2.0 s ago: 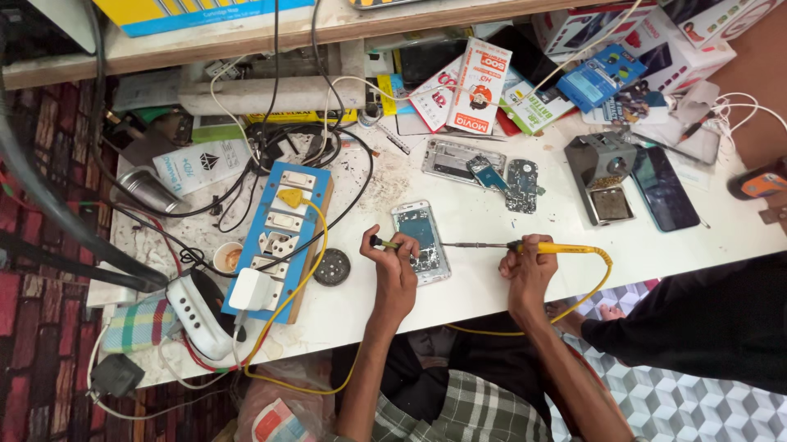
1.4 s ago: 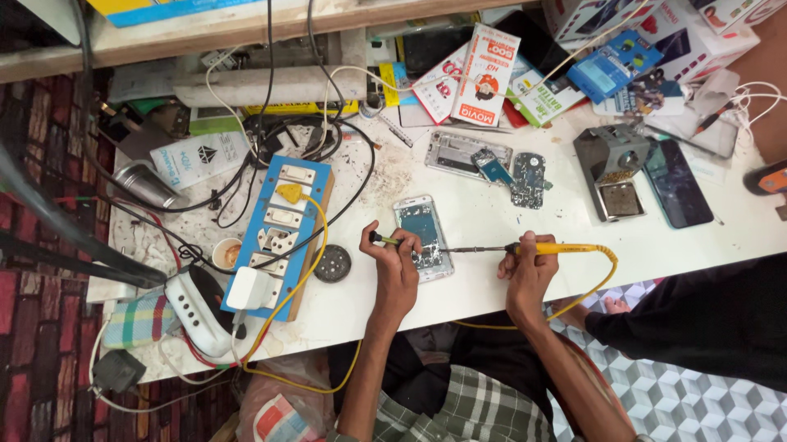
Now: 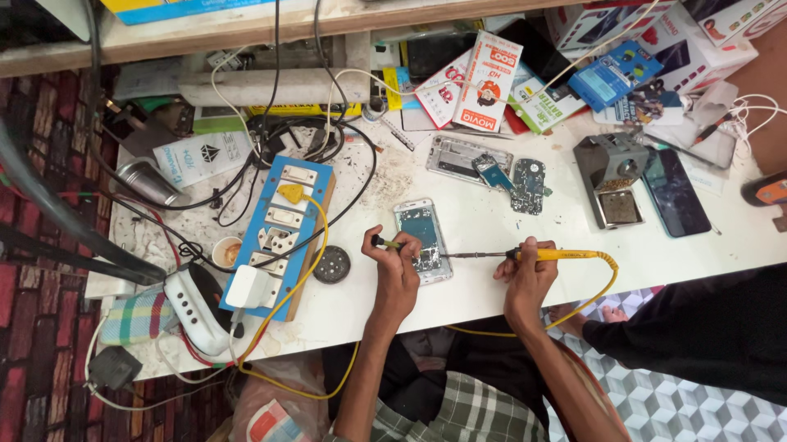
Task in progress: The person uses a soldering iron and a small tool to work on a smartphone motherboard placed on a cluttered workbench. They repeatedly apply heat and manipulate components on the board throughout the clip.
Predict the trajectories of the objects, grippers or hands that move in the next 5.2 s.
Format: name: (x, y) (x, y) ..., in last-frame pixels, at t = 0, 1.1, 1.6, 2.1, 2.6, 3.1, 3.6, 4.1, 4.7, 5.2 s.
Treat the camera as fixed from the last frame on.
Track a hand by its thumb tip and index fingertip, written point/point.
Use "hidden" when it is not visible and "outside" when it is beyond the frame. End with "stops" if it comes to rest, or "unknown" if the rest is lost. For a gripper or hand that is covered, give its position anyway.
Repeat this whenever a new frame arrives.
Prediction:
small green and black screwdriver: (389, 243) (388, 242) (391, 241) (391, 242) (396, 305) hidden hidden hidden (393, 222) (408, 218)
left hand: (407, 245)/(391, 229) (407, 244)/(389, 229) (410, 243)/(391, 228) (408, 245)/(391, 229) (423, 270)/(407, 260) (434, 319)/(420, 295) (414, 357)/(403, 323) (417, 325)/(409, 291) (408, 220)/(396, 204) (420, 217)/(411, 202)

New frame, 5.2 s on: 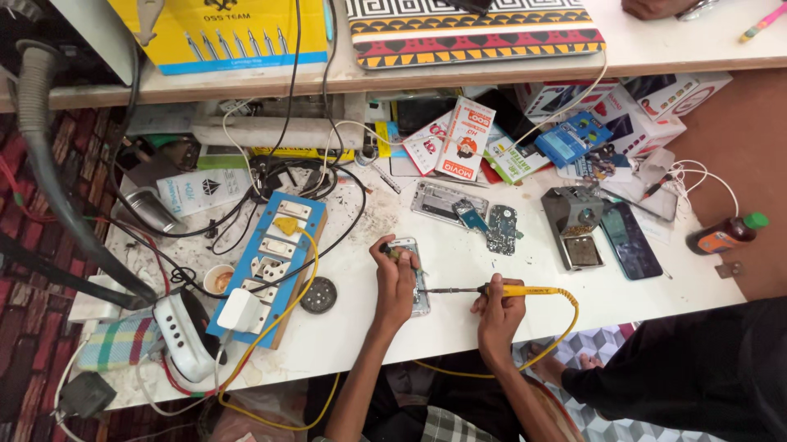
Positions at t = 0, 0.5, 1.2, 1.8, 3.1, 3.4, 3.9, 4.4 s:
yellow soldering iron: (496, 290) (497, 287) (497, 284) (497, 286) (497, 274) (504, 277) (494, 286) (490, 284)
small green and black screwdriver: (393, 253) (377, 263) (381, 263) (382, 267) (375, 272) stops
left hand: (405, 252)/(397, 239) (386, 259)/(373, 236) (390, 264)/(366, 238) (395, 267)/(391, 249) (393, 271)/(375, 256) stops
right hand: (498, 276)/(491, 287) (498, 275)/(493, 284) (500, 270)/(494, 281) (500, 274)/(494, 284) (498, 272)/(497, 271) (508, 269)/(507, 280) (496, 274)/(494, 285) (492, 273)/(487, 282)

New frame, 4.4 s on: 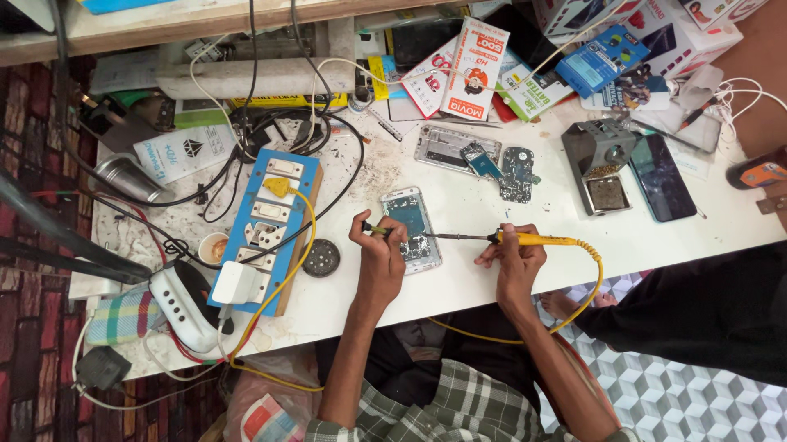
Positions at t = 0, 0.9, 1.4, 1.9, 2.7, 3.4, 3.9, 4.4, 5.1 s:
left hand: (397, 228)/(378, 215) (394, 232)/(375, 220) (393, 230)/(374, 219) (392, 225)/(375, 212) (382, 224)/(370, 213) (387, 227)/(373, 215) (394, 242)/(379, 223) stops

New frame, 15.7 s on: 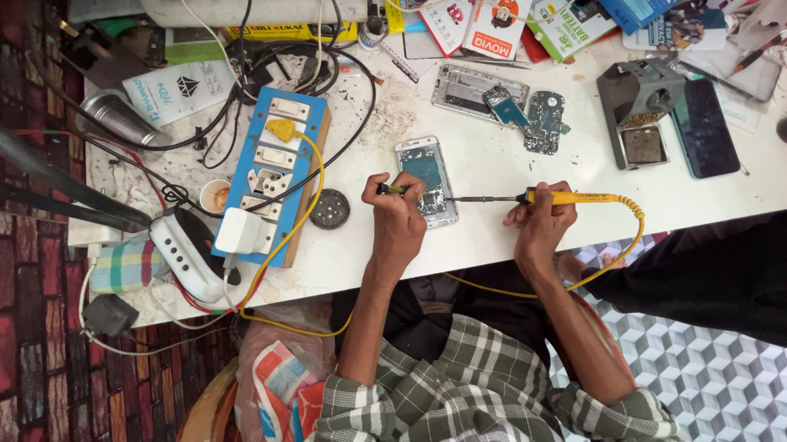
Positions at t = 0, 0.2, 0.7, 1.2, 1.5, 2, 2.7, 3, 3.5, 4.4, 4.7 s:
yellow soldering iron: (536, 198) (535, 201) (527, 211) (495, 219) (537, 198) (541, 193) (538, 203) stops
right hand: (544, 182)/(541, 199) (542, 186)/(539, 202) (531, 193)/(525, 205) (489, 209)/(486, 204) (547, 183)/(541, 196) (551, 180)/(541, 196) (545, 184)/(539, 205) stops

